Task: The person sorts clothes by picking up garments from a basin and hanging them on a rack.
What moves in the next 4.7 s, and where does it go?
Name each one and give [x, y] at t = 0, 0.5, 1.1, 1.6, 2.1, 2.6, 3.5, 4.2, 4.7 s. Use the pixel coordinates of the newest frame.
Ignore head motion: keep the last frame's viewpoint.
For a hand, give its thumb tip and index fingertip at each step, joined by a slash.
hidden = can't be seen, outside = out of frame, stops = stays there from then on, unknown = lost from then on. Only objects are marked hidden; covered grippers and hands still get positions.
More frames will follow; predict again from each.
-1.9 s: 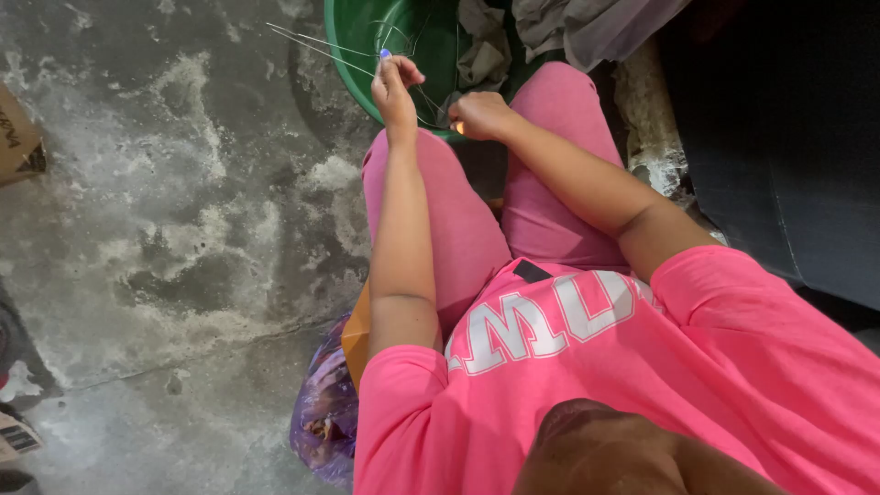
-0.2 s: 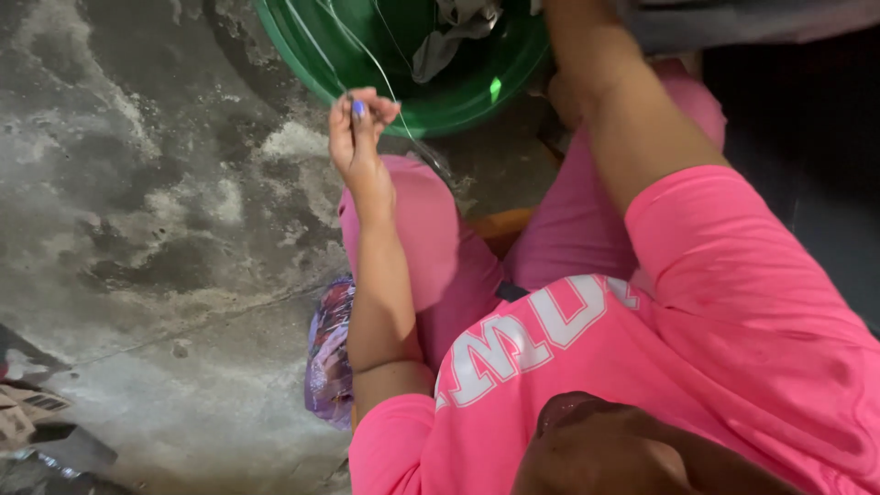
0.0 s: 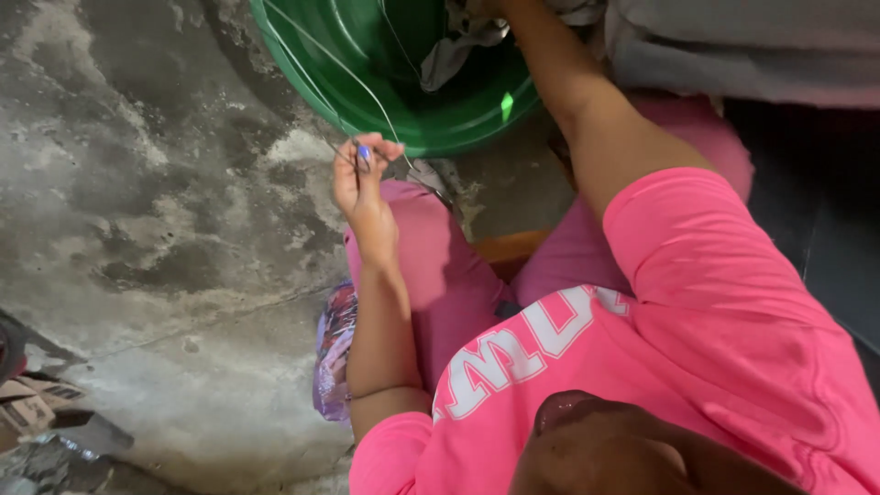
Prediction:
wire clothes hanger: [351, 103] [336, 77] [339, 73] [337, 64] [343, 62] [365, 108] [419, 109] [434, 99] [439, 160]
white sock with stained foot: [451, 52] [451, 52] [445, 33] [449, 24] [446, 30] [452, 12] [567, 320] [540, 303] [504, 352]
white sock with stained foot: hidden hidden hidden hidden hidden hidden [533, 151] [519, 140] [501, 177]
left hand: [364, 151]/[373, 139] [362, 149]/[369, 141] [368, 150]/[375, 141] [361, 146]/[370, 136] [368, 141]/[376, 132] [379, 137]/[391, 125] [433, 125]/[441, 103] [434, 109]/[446, 97] [483, 159]/[456, 93]
right hand: [477, 32]/[488, 6] [467, 47]/[478, 27] [465, 47]/[477, 30] [465, 46]/[478, 33] [462, 42]/[477, 29] [464, 0]/outside [519, 148]/[533, 92] [498, 131]/[535, 78] [471, 191]/[491, 134]

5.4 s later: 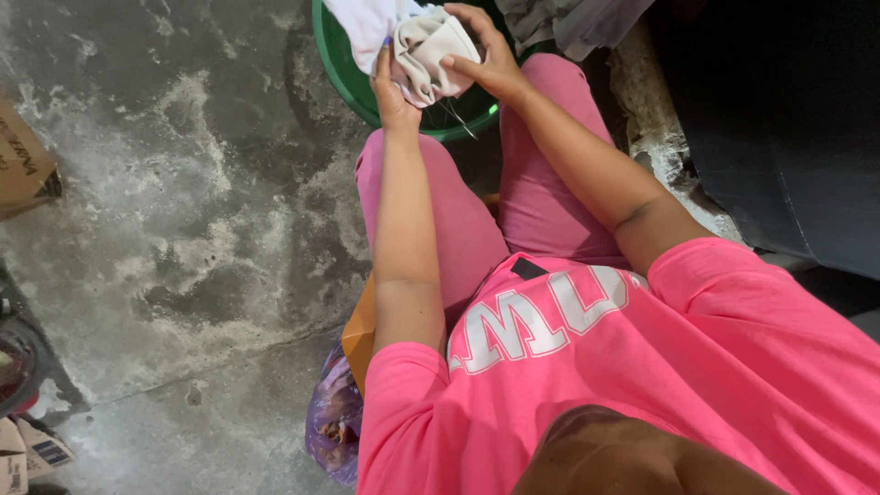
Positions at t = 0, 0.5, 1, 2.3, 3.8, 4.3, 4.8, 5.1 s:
wire clothes hanger: [451, 110] [447, 117] [460, 117] [456, 128] [459, 128] [432, 109] [428, 127] [437, 127]
white sock with stained foot: [371, 28] [383, 28] [358, 27] [400, 25] [407, 33] [358, 53] [364, 59] [373, 64]
white sock with stained foot: [433, 58] [441, 62] [438, 62] [460, 59] [469, 44] [455, 14] [451, 29] [450, 38]
left hand: [383, 46]/[395, 34] [410, 51]/[418, 33] [383, 52]/[402, 37] [424, 47]/[437, 32] [431, 58]/[426, 33] [352, 66]/[366, 53] [349, 77]/[365, 62] [358, 77]/[373, 61]
right hand: [446, 66]/[448, 10] [450, 68]/[438, 33] [473, 47]/[442, 38] [501, 3]/[462, 12] outside outside/[550, 14] outside/[492, 8] [490, 6]/[462, 20]

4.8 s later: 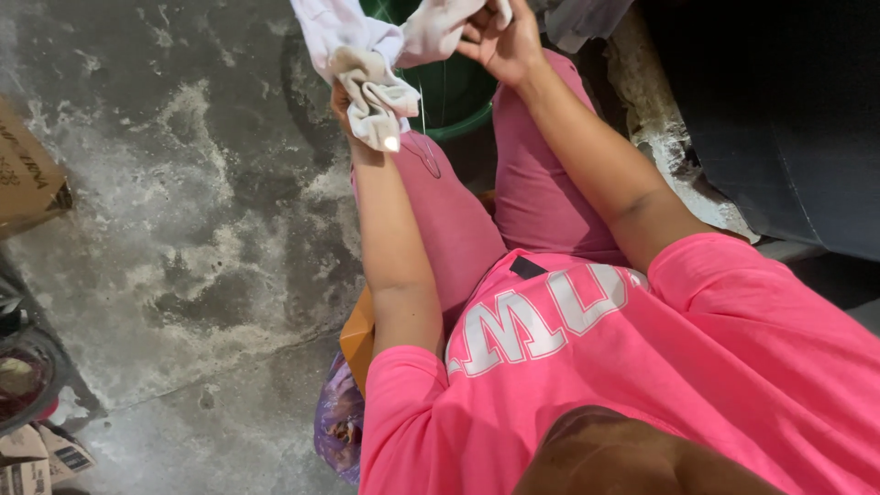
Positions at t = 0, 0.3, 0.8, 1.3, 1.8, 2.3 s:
wire clothes hanger: [422, 127] [431, 127] [425, 122] [427, 132] [437, 149] [402, 83]
white sock with stained foot: [355, 62] [364, 66] [346, 69] [360, 65] [412, 69] [415, 55]
white sock with stained foot: [440, 28] [441, 36] [433, 41] [436, 48] [431, 75] [426, 104]
left hand: [341, 80]/[356, 65] [350, 79]/[364, 63] [351, 82]/[362, 62] [361, 84]/[371, 62] [395, 74]/[406, 55] [409, 60]/[408, 41]
right hand: outside/[481, 4] [479, 3]/[452, 18] [491, 20]/[495, 3] [469, 28]/[485, 13] [417, 81]/[405, 57] [444, 40]/[439, 41]

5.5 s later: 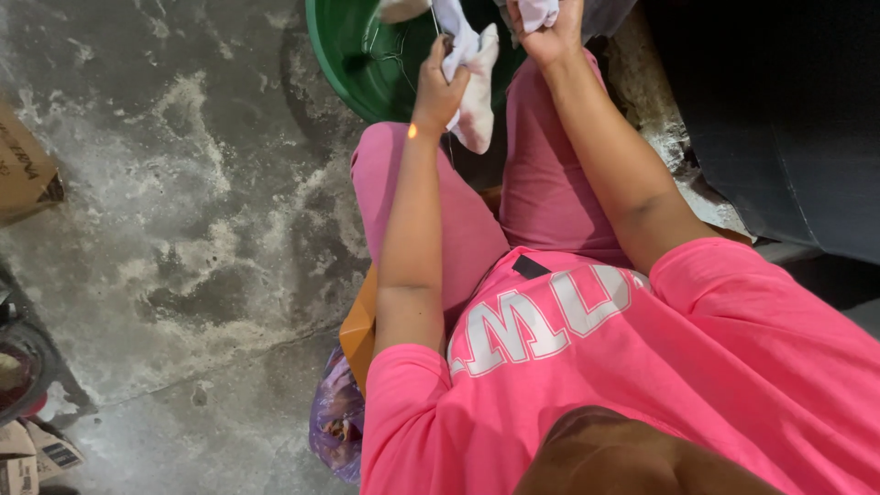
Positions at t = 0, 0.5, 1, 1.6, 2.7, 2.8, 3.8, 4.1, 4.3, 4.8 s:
wire clothes hanger: [435, 62] [434, 77] [431, 44] hidden [425, 135] [422, 141] [426, 45] [437, 63] [430, 65] [404, 75]
white sock with stained foot: hidden [459, 15] [470, 23] [482, 32] [396, 49] [390, 50] [445, 51] [450, 46] [438, 41] [399, 55]
white sock with stained foot: [473, 83] [467, 86] [477, 80] [488, 107] [405, 129] [398, 132] [471, 131] [474, 120] [466, 109] [454, 76]
left hand: [462, 67]/[459, 41] [457, 60]/[445, 31] [469, 58]/[455, 25] [495, 63]/[481, 31] [379, 90]/[391, 70] [374, 89]/[385, 69] [441, 96]/[452, 79] [441, 84]/[450, 73] [430, 77]/[439, 58] [411, 58]/[418, 50]

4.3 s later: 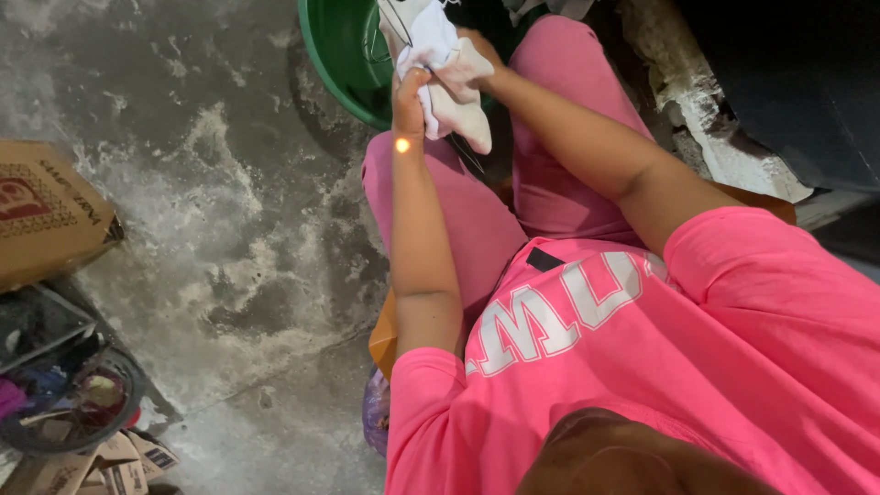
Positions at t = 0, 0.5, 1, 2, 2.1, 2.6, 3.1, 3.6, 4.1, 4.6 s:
wire clothes hanger: [419, 62] [396, 76] [412, 76] [412, 59] [412, 59] [441, 60] [429, 68] [442, 89] [424, 81] [425, 88]
white sock with stained foot: [424, 36] [388, 57] [401, 57] [398, 33] [401, 35] [427, 34] [421, 41] [434, 39] [409, 46] [409, 46]
white sock with stained foot: [463, 99] [444, 69] [472, 27] [472, 55] [469, 60] [465, 100] [456, 108] [463, 75] [452, 84] [450, 93]
left hand: [421, 74]/[427, 52] [400, 58]/[406, 48] [416, 58]/[400, 42] [412, 51]/[406, 37] [412, 50]/[410, 37] [459, 52]/[447, 48] [436, 46]/[433, 51] [435, 46]/[435, 41] [411, 48]/[415, 41] [400, 48]/[410, 44]
right hand: [432, 47]/[432, 48] [446, 57]/[435, 42] outside [475, 5]/[468, 23] [465, 16]/[457, 35] [447, 31]/[432, 50] [434, 55]/[420, 73] [466, 8]/[447, 16] [448, 40]/[442, 46] [441, 58]/[429, 63]

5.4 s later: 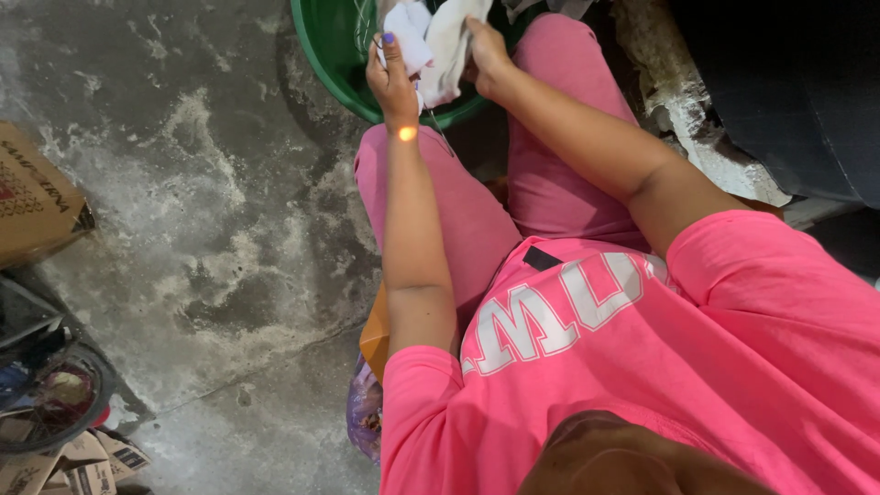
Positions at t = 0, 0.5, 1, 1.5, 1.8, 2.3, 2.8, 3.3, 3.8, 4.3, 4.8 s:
wire clothes hanger: [413, 89] [404, 81] [391, 76] [390, 76] [391, 75] [392, 78] [408, 75] [418, 79] stops
white sock with stained foot: [404, 33] [396, 32] [382, 33] [376, 38] [379, 36] [383, 38] [397, 38] [412, 43] [424, 30] [431, 36] [431, 36]
white sock with stained foot: [447, 52] [435, 43] [431, 41] [426, 64] [420, 79] [422, 77] [428, 93] [437, 101] [439, 97] [449, 91] [442, 94]
left hand: [385, 40]/[405, 36] [375, 41]/[391, 31] [362, 44]/[377, 32] [354, 43]/[368, 30] [362, 42]/[378, 32] [364, 43]/[379, 32] [385, 38]/[398, 33] [398, 38]/[411, 30] [404, 39]/[411, 33] [414, 41]/[416, 36] [410, 40]/[411, 45]
right hand: [471, 18]/[455, 25] [445, 36]/[416, 48] [444, 38]/[430, 46] [456, 42]/[469, 24] [429, 63]/[427, 54] [426, 98]/[427, 90] [425, 32]/[417, 64] [426, 31]/[416, 72] [439, 20]/[433, 25] outside/[447, 7] outside/[447, 12]

